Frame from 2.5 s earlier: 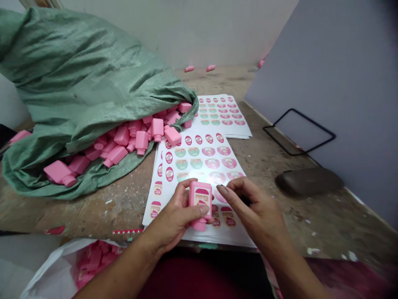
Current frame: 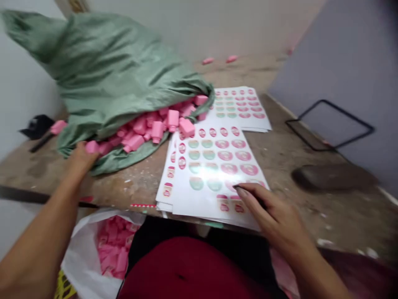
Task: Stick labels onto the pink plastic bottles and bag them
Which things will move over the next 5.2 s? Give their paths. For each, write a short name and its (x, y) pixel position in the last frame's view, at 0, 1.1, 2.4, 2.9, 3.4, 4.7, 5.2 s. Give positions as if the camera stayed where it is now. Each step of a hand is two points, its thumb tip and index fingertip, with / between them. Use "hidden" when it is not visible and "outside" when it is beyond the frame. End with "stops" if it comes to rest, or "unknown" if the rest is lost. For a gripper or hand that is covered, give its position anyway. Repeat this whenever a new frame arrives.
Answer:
pink plastic bottle: (92, 148) (212, 165) (212, 166) (212, 167) (224, 171) (223, 182) (218, 179)
black pen-like tool: (244, 190) (239, 199) (241, 200) (246, 199) (267, 183) (250, 182) (262, 175)
rectangular pink and cream label: hidden (219, 201) (219, 201) (220, 199) (229, 184) (226, 186) (234, 183)
left hand: (111, 151)/(99, 143) (216, 163)/(217, 160) (214, 163)/(216, 160) (214, 162)/(216, 159) (215, 156)/(227, 162) (227, 178)/(221, 166) (216, 173)/(219, 165)
right hand: (239, 193)/(232, 192) (233, 193)/(231, 198) (232, 195)/(231, 198) (229, 193)/(238, 202) (239, 175)/(251, 189) (227, 182)/(233, 187) (237, 174)/(240, 179)

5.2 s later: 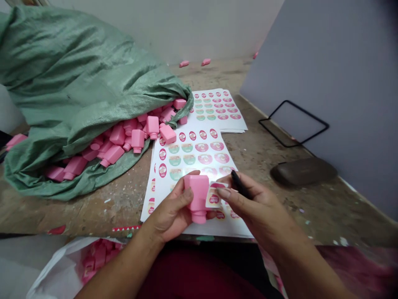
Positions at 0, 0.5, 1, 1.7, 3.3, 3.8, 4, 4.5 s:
pink plastic bottle: (75, 167) (75, 167) (75, 167) (75, 167) (84, 174) (203, 187) stops
black pen-like tool: (241, 185) (228, 189) (223, 191) (222, 187) hidden (234, 213) stops
rectangular pink and cream label: (215, 195) (207, 200) (203, 198) (200, 196) hidden hidden hidden hidden
left hand: (196, 188)/(199, 175) (188, 177)/(196, 175) (189, 179)/(197, 177) (205, 188)/(197, 179) (88, 169)/(89, 158) (212, 182)/(208, 172) (205, 179)/(203, 172) (207, 182)/(204, 173)
right hand: (217, 186)/(221, 189) (209, 188)/(213, 162) (206, 188)/(211, 165) (217, 183)/(211, 172) unknown

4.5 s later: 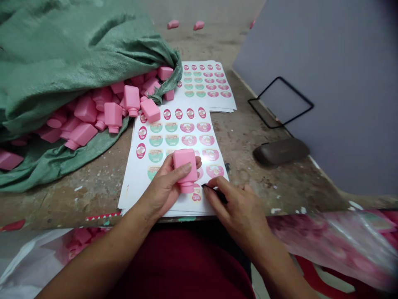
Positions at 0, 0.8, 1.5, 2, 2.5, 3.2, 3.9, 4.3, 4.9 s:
pink plastic bottle: (185, 169) (184, 169) (198, 177) (199, 183) stops
black pen-like tool: (215, 192) (212, 190) (240, 178) (236, 178) (236, 177) (237, 176) (235, 176) stops
rectangular pink and cream label: (197, 194) (196, 194) (201, 182) stops
left hand: (191, 163)/(189, 155) (185, 157)/(188, 153) (184, 153)/(196, 153) (188, 157)/(197, 156) (187, 159)/(198, 158) (187, 158)/(198, 157) (187, 158)/(197, 157) (187, 159)/(196, 157) (196, 164)/(196, 158)
right hand: (210, 187)/(208, 193) (201, 185)/(209, 190) (212, 172)/(223, 185) (208, 172)/(218, 185) (208, 173)/(221, 185) (208, 171)/(221, 183) (207, 171)/(220, 183) (208, 170)/(221, 183) (209, 169)/(218, 180)

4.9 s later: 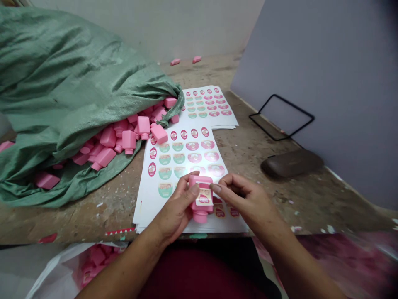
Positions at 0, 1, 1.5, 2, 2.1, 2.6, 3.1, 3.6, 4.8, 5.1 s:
pink plastic bottle: (201, 198) (200, 196) (202, 198) (203, 198) (203, 198) (200, 198) (201, 203) (177, 213) hidden hidden
pink plastic bottle: (104, 158) (104, 158) (104, 158) (104, 158) (104, 158) (104, 158) (104, 158) (104, 158) (168, 170) (192, 174)
black pen-like tool: (235, 190) (227, 193) (228, 192) (227, 190) (227, 189) (224, 190) (217, 190) (231, 188) (254, 211) (241, 207)
rectangular pink and cream label: (203, 195) (201, 193) (204, 197) (205, 196) (205, 196) (203, 195) (204, 197) (179, 209) hidden hidden
left hand: (199, 180)/(201, 174) (193, 178)/(199, 175) (196, 180)/(198, 174) (198, 182)/(199, 176) (198, 181)/(199, 176) (211, 198)/(197, 174) (215, 213)/(200, 178) (175, 199)/(177, 191) unknown
right hand: (212, 184)/(222, 195) (207, 194)/(214, 197) (207, 191)/(212, 194) (207, 188)/(212, 194) (206, 187)/(212, 194) (205, 188)/(212, 197) (199, 192)/(205, 181) (215, 188)/(218, 185) (242, 207)/(234, 203) (230, 203)/(227, 203)

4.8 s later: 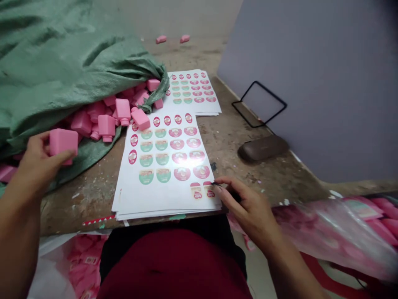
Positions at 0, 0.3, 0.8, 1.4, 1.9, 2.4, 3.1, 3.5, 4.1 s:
pink plastic bottle: (149, 156) (173, 159) (184, 161) (185, 162) (185, 163) (186, 164) (190, 175) stops
black pen-like tool: (228, 190) (218, 188) (216, 190) (219, 188) (211, 187) (238, 183) (223, 168) (223, 168) (213, 170)
rectangular pink and cream label: (197, 191) (197, 191) (197, 191) (197, 191) (198, 191) (211, 183) (196, 176) (194, 175) (190, 173)
right hand: (218, 187)/(212, 185) (208, 185)/(206, 186) (209, 184)/(208, 188) (209, 184)/(207, 186) (201, 183)/(209, 188) (211, 177)/(221, 188) (203, 165)/(198, 157) (202, 164)/(198, 158) (203, 161)/(198, 156)

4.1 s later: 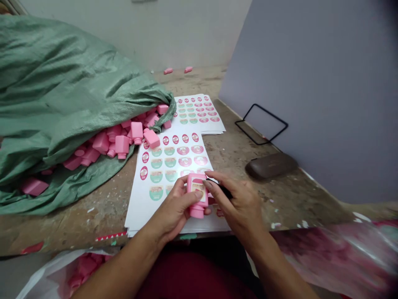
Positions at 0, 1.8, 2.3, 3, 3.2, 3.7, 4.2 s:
pink plastic bottle: (34, 186) (105, 173) (162, 174) (197, 188) stops
black pen-like tool: (220, 188) (241, 213) (237, 205) (236, 208) stops
left hand: (207, 193)/(200, 179) (106, 172)/(113, 168) (169, 169)/(167, 165) (213, 184)/(208, 176) (208, 184)/(206, 172) stops
right hand: (210, 179)/(205, 173) (229, 210)/(227, 211) (223, 205)/(220, 199) (228, 203)/(221, 200) (225, 205)/(223, 206) stops

